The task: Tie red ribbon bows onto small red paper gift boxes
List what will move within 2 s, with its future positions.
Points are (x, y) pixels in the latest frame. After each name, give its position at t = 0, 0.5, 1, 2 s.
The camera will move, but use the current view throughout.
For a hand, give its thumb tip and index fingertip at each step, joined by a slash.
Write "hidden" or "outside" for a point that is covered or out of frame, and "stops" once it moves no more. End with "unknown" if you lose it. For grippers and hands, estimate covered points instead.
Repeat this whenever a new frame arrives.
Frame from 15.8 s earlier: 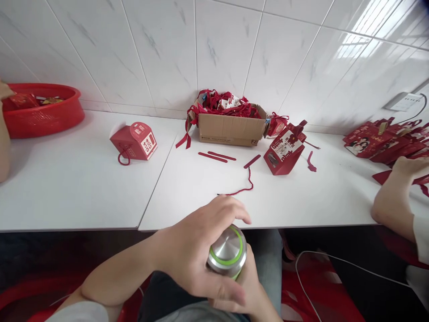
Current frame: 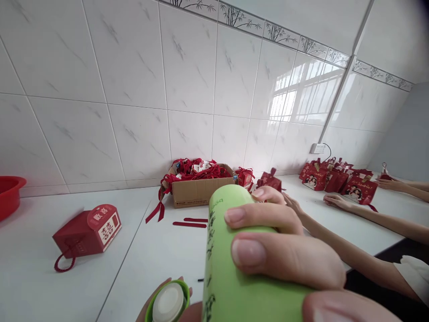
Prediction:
steel thermos lid with green rim: hidden hidden (165, 301) outside

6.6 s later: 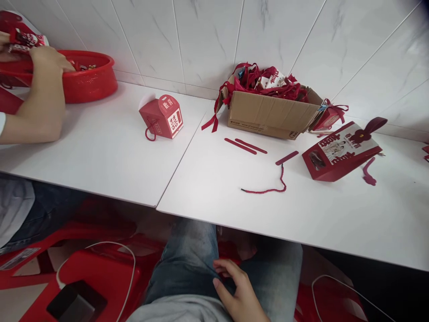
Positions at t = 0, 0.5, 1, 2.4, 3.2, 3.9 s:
red paper gift box with white label and cord loop: (162, 116) (162, 116) (162, 116) (225, 149) (243, 156) (243, 157)

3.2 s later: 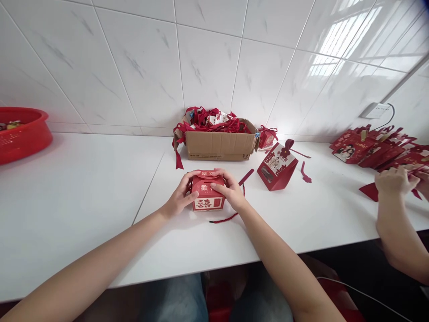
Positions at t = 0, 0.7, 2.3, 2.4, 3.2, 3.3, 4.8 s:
red paper gift box with white label and cord loop: (207, 191) (207, 191) (210, 187) (211, 188) (218, 187) (215, 187) (207, 187)
long red ribbon: hidden hidden hidden (77, 208) (259, 223) (260, 222) (248, 215)
right hand: (212, 185)/(214, 177) (212, 182)/(214, 183) (215, 178)/(217, 180) (216, 177)/(218, 178) (245, 140)/(247, 147) (243, 144)/(246, 150) (228, 170)/(242, 177)

